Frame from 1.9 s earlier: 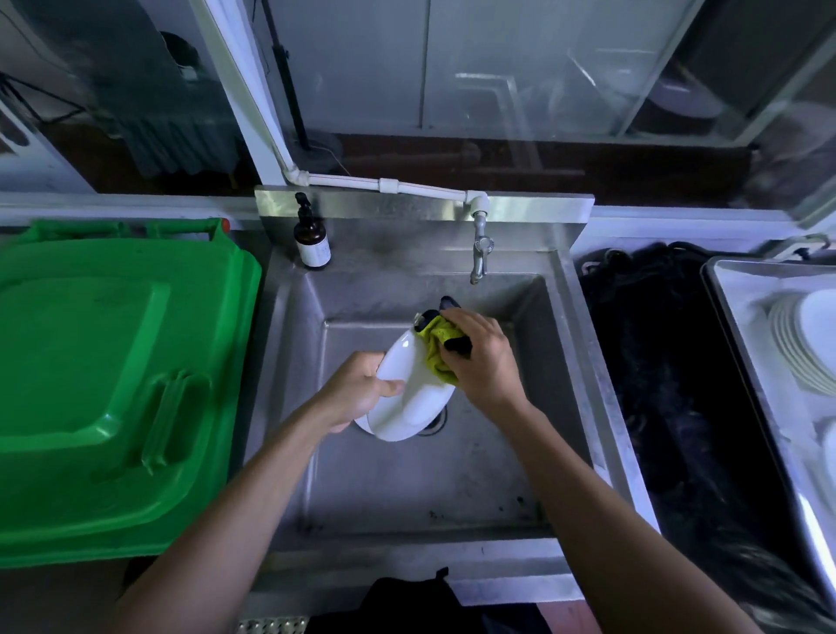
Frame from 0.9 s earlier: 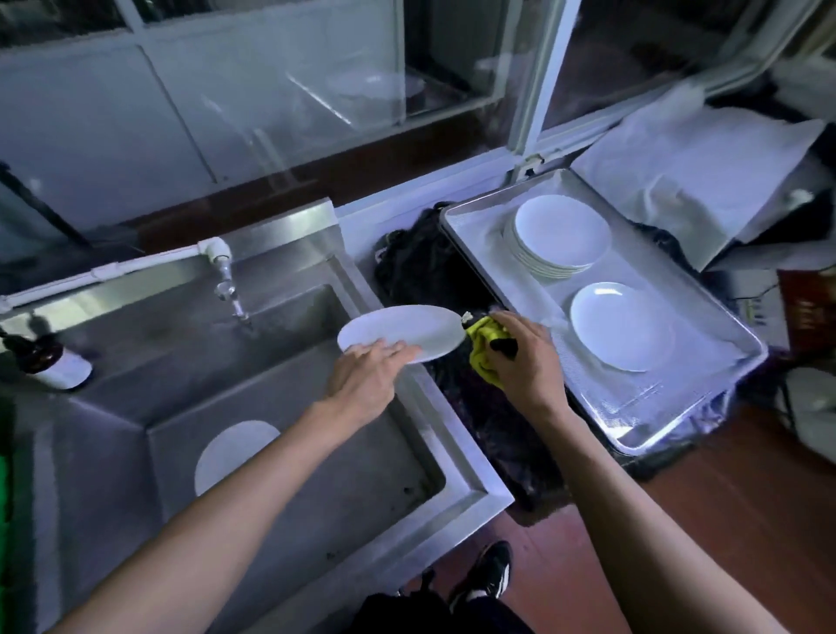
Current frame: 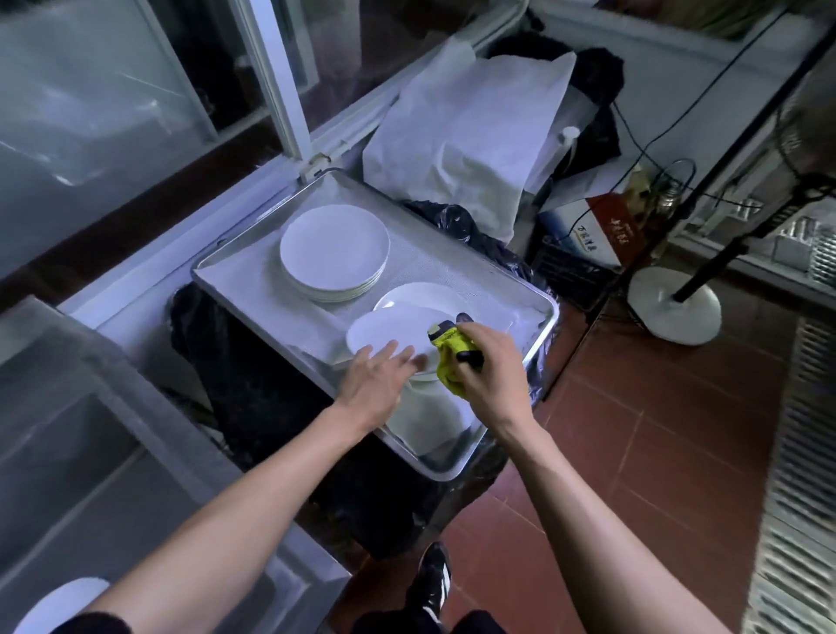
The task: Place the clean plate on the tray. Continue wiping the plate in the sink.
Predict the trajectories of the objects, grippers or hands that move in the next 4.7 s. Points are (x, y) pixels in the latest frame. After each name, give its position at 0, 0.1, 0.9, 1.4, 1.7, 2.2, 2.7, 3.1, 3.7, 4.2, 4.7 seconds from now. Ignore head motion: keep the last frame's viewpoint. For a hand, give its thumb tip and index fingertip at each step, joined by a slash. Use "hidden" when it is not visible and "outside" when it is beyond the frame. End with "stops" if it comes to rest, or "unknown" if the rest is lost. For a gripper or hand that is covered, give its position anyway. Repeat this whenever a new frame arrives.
yellow and black cloth: (453, 354) (455, 352) (466, 352) (469, 350) (436, 352) (216, 448) outside outside outside outside outside
white round plate: (402, 339) (406, 338) (423, 326) (424, 330) (424, 330) (424, 330) hidden hidden hidden hidden hidden
white round plate: (63, 614) (63, 614) (63, 614) (63, 614) (63, 614) (63, 614) (63, 614) (63, 614) (63, 614) outside outside
left hand: (390, 375)/(422, 351) (394, 374)/(426, 349) (403, 376)/(442, 346) (413, 380)/(417, 365) (387, 386)/(389, 369) (184, 501)/(184, 471) outside outside outside outside outside
right hand: (465, 369)/(451, 339) (465, 365)/(453, 332) (476, 366)/(465, 345) (476, 360)/(460, 340) (451, 369)/(428, 347) (227, 456)/(198, 420) outside outside outside outside outside

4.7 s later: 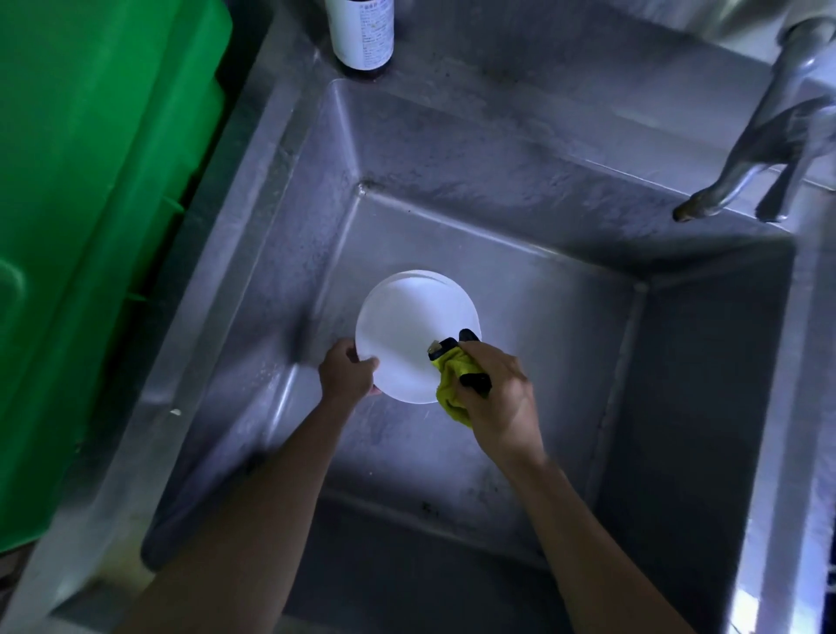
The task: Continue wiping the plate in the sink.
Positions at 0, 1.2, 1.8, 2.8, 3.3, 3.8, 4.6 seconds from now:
yellow and black cloth: (456, 378) (453, 416) (567, 512) (623, 425) (564, 515) (519, 503) (561, 440)
white round plate: (418, 339) (438, 400) (503, 462) (533, 495) (539, 449) (482, 401) (499, 500)
left hand: (375, 362)/(364, 352) (387, 446)/(407, 381) (403, 593)/(452, 463) outside/(462, 499) (453, 623)/(483, 465) (373, 587)/(407, 430) (362, 633)/(427, 510)
right hand: (462, 390)/(453, 373) (462, 449)/(459, 380) (468, 553)/(500, 429) (604, 453)/(635, 340) (502, 519)/(556, 417) (491, 535)/(541, 437) (495, 465)/(529, 341)

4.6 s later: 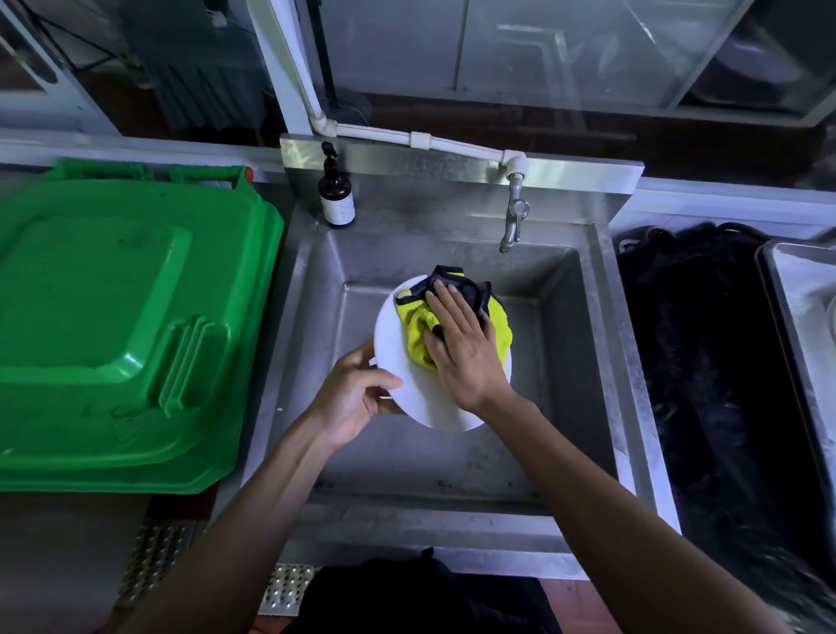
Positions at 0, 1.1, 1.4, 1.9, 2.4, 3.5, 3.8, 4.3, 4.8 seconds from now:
yellow and black cloth: (451, 318) (461, 318) (449, 347) (459, 344) (473, 347) (483, 318) (479, 320) (488, 356) (428, 348)
white round plate: (441, 353) (440, 348) (437, 332) (422, 327) (416, 335) (426, 332) (420, 328) (411, 330) (410, 333)
left hand: (401, 382)/(412, 345) (405, 385)/(410, 344) (408, 384)/(413, 337) (391, 384)/(394, 344) (368, 378)/(379, 353) (371, 346)/(383, 316) (355, 319)/(398, 351) (379, 331)/(383, 325) (390, 351)/(397, 327)
right hand: (431, 330)/(431, 291) (455, 323)/(459, 289) (429, 354)/(440, 318) (448, 351)/(483, 323) (468, 331)/(478, 310) (494, 333)/(488, 296) (495, 340)/(481, 302) (497, 384)/(471, 336) (431, 362)/(420, 315)

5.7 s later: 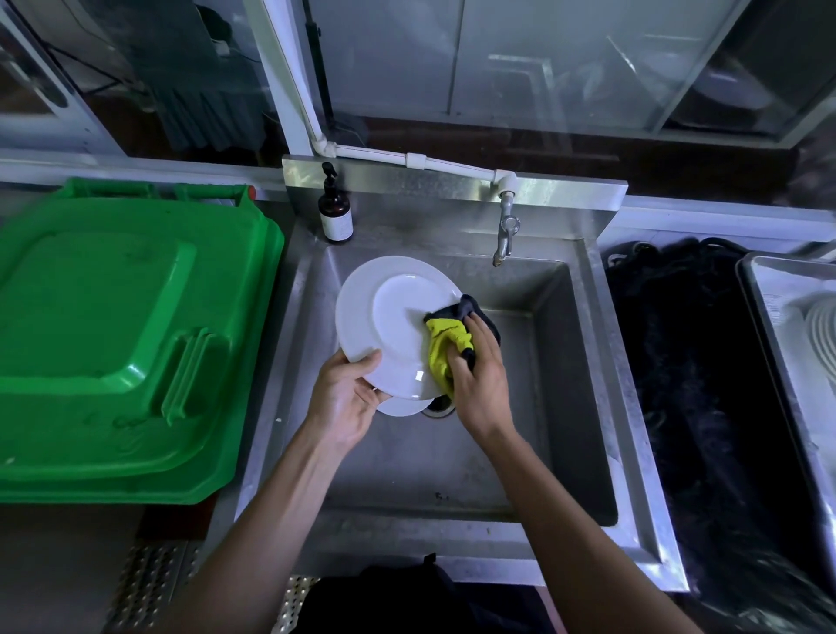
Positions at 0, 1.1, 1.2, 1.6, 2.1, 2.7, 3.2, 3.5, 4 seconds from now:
yellow and black cloth: (455, 340) (438, 320) (432, 322) (422, 321) (437, 316) (421, 345) (428, 344) (439, 335) (449, 328)
white round plate: (401, 327) (432, 370) (436, 372) (437, 377) (425, 365) (398, 332) (380, 322) (389, 336) (416, 371)
left hand: (384, 353)/(389, 332) (408, 387)/(417, 367) (412, 390)/(418, 371) (411, 389)/(418, 371) (404, 386)/(409, 362) (388, 360)/(390, 339) (363, 351)/(368, 330) (361, 365)/(371, 338) (377, 392)/(390, 373)
right hand: (455, 354)/(463, 316) (407, 333)/(419, 294) (399, 341)/(411, 301) (396, 338)/(397, 309) (427, 313)/(434, 287) (405, 348)/(425, 321) (416, 345)/(447, 317) (435, 333)/(458, 303) (445, 321)/(456, 291)

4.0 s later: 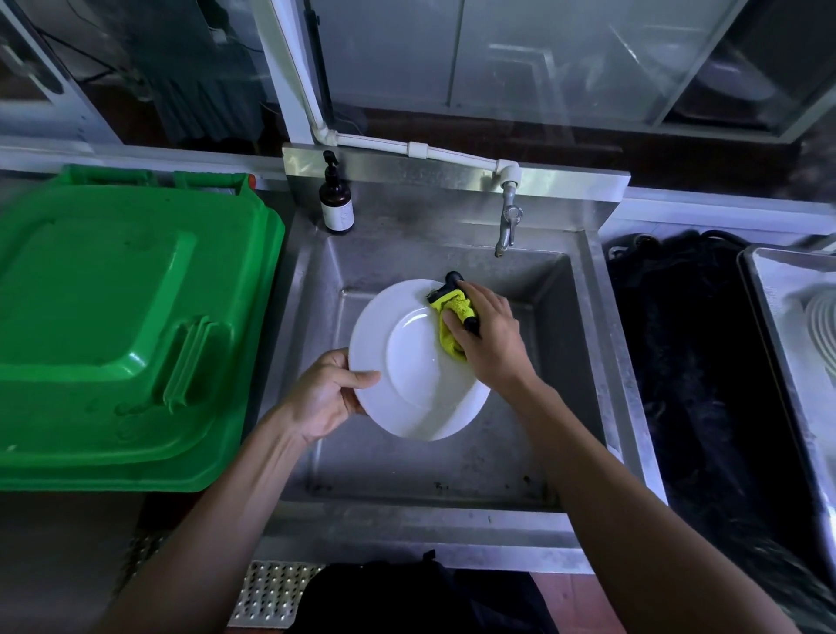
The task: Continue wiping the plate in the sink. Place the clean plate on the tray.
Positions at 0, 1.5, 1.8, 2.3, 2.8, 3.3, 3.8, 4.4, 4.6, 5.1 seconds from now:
yellow and black cloth: (452, 316) (664, 403) (815, 449) outside outside outside outside outside (795, 417) (518, 353)
white round plate: (419, 359) (632, 330) (773, 357) outside outside outside outside outside outside hidden
left hand: (380, 379)/(393, 361) (590, 343)/(596, 346) (730, 364)/(777, 362) outside outside outside outside (807, 467)/(803, 444) (686, 422)/(690, 404) (459, 377)/(461, 364)
right hand: (448, 310)/(459, 279) (669, 417)/(672, 373) (824, 476)/(831, 419) outside outside outside outside outside (805, 436)/(801, 387) (531, 366)/(514, 334)

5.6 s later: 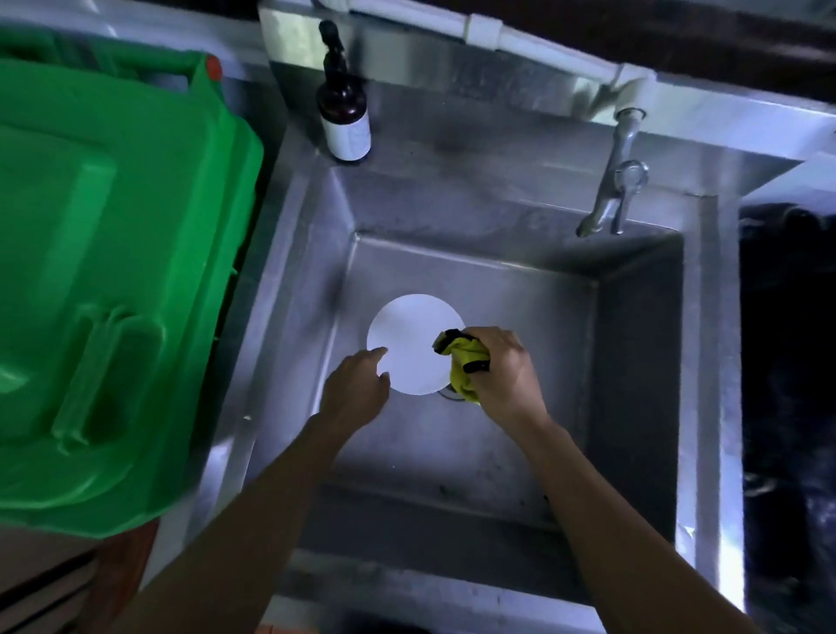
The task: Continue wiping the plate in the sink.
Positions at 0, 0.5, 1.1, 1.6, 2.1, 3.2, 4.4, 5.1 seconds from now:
yellow and black cloth: (464, 362) (433, 353) (442, 363) (446, 377) (463, 388) (515, 348) (554, 349) (514, 400)
white round plate: (417, 344) (417, 344) (417, 344) (417, 348) (416, 361) (515, 374) (522, 379) (506, 347)
left hand: (387, 372)/(381, 347) (376, 364)/(370, 358) (384, 366)/(373, 363) (386, 375)/(381, 368) (397, 384)/(387, 359) (450, 408)/(475, 357) (463, 434)/(477, 369) (447, 427)/(460, 355)
right hand: (481, 376)/(451, 350) (447, 366)/(418, 351) (453, 367)/(430, 363) (458, 383)/(430, 371) (476, 400)/(445, 373) (474, 377)/(481, 317) (545, 360)/(556, 305) (504, 417)/(523, 359)

